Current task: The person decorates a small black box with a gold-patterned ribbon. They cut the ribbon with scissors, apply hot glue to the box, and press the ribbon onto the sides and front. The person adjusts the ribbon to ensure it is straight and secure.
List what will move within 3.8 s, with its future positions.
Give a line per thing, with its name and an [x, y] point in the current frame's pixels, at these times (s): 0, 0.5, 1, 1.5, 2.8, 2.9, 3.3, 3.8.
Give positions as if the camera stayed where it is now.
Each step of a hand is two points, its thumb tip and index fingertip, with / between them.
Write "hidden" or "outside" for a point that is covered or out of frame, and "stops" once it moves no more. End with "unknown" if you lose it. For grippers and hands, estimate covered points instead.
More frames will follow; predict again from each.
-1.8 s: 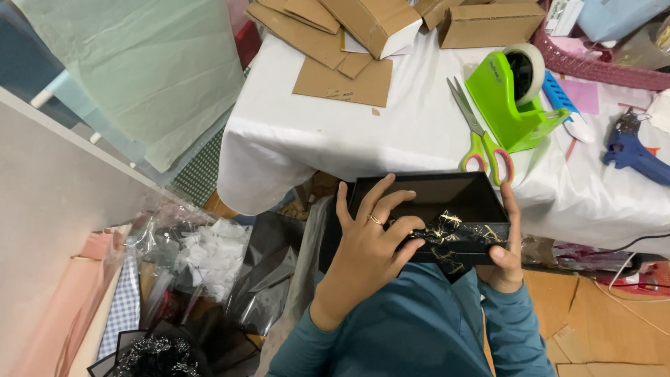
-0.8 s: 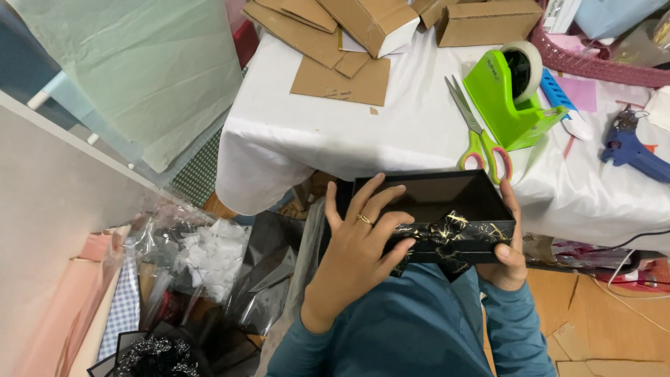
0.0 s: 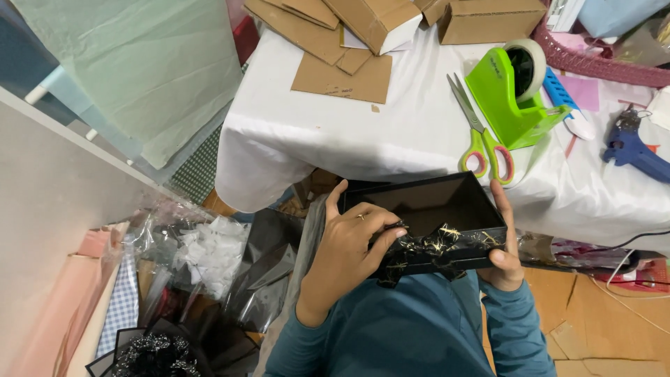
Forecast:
black box with gold-patterned ribbon bow: [427, 223] [450, 220] [452, 223] [450, 223] [441, 223] [441, 223] [438, 220] [451, 240]
left hand: [402, 227]/[398, 225] [359, 192]/[353, 163] [411, 269]/[407, 238] [402, 249]/[395, 246] [406, 249]/[389, 249] [405, 248]/[389, 249] [404, 239]/[391, 242] [414, 251]/[403, 257]
right hand: [494, 255]/[498, 181] [531, 246]/[519, 199] [534, 242]/[518, 200] [534, 242]/[513, 209] [517, 251]/[509, 181] [516, 251]/[509, 181] [511, 244]/[504, 199] [505, 253]/[507, 252]

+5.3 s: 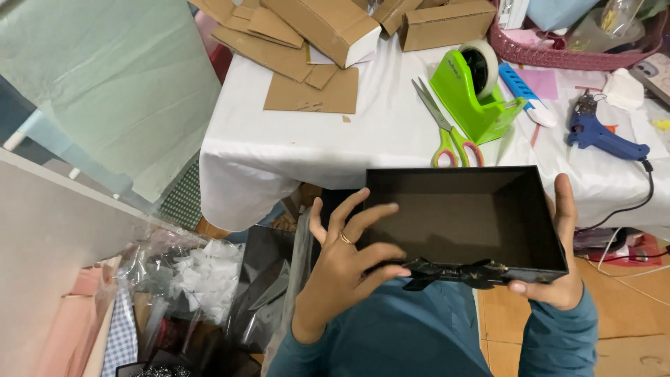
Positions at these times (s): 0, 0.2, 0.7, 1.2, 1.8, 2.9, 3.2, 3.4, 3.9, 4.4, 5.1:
black box with gold-patterned ribbon bow: [463, 223] [470, 208] [463, 216] [452, 209] [405, 178] [456, 195] [458, 186] [459, 191] [467, 200] [428, 224] [401, 208]
left hand: [409, 271]/[399, 259] [389, 264]/[375, 193] [388, 276]/[369, 176] [389, 265]/[366, 183] [388, 251]/[343, 191] [435, 259]/[403, 203] [423, 238]/[406, 201] [404, 240]/[397, 195] [387, 239]/[373, 198] [340, 198]/[336, 174] [317, 218]/[309, 210]
right hand: [511, 279]/[561, 178] [522, 262]/[569, 170] [525, 257]/[535, 170] [514, 245]/[525, 171] [487, 228]/[485, 182] [532, 199]/[509, 186] [525, 203]/[508, 186] [524, 210]/[513, 188] [519, 232]/[545, 179] [466, 275]/[485, 242] [464, 232]/[491, 210]

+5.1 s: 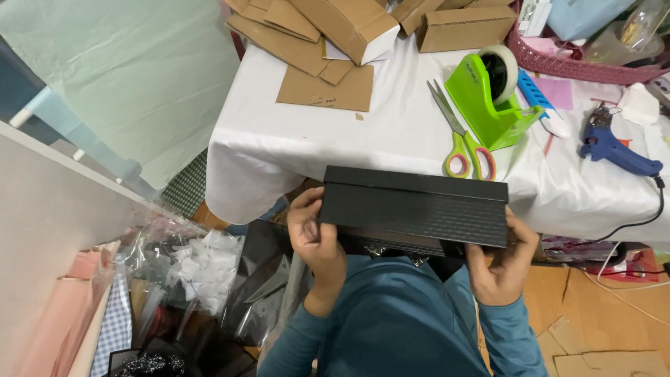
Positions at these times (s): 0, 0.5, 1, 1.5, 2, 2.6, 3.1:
black box with gold-patterned ribbon bow: [415, 209] [445, 235] [454, 235] [455, 223] [433, 207] [425, 198] [342, 102]
left hand: [329, 215]/[321, 206] [385, 284]/[371, 253] [390, 264]/[354, 210] [403, 243]/[381, 175] [359, 195]/[350, 172] [347, 194]/[340, 174] [280, 103]/[289, 122]
right hand: [476, 238]/[506, 217] [516, 231]/[536, 190] [529, 235]/[541, 195] [518, 215]/[530, 190] [542, 244]/[514, 189] [526, 271]/[532, 187] [503, 239]/[499, 199]

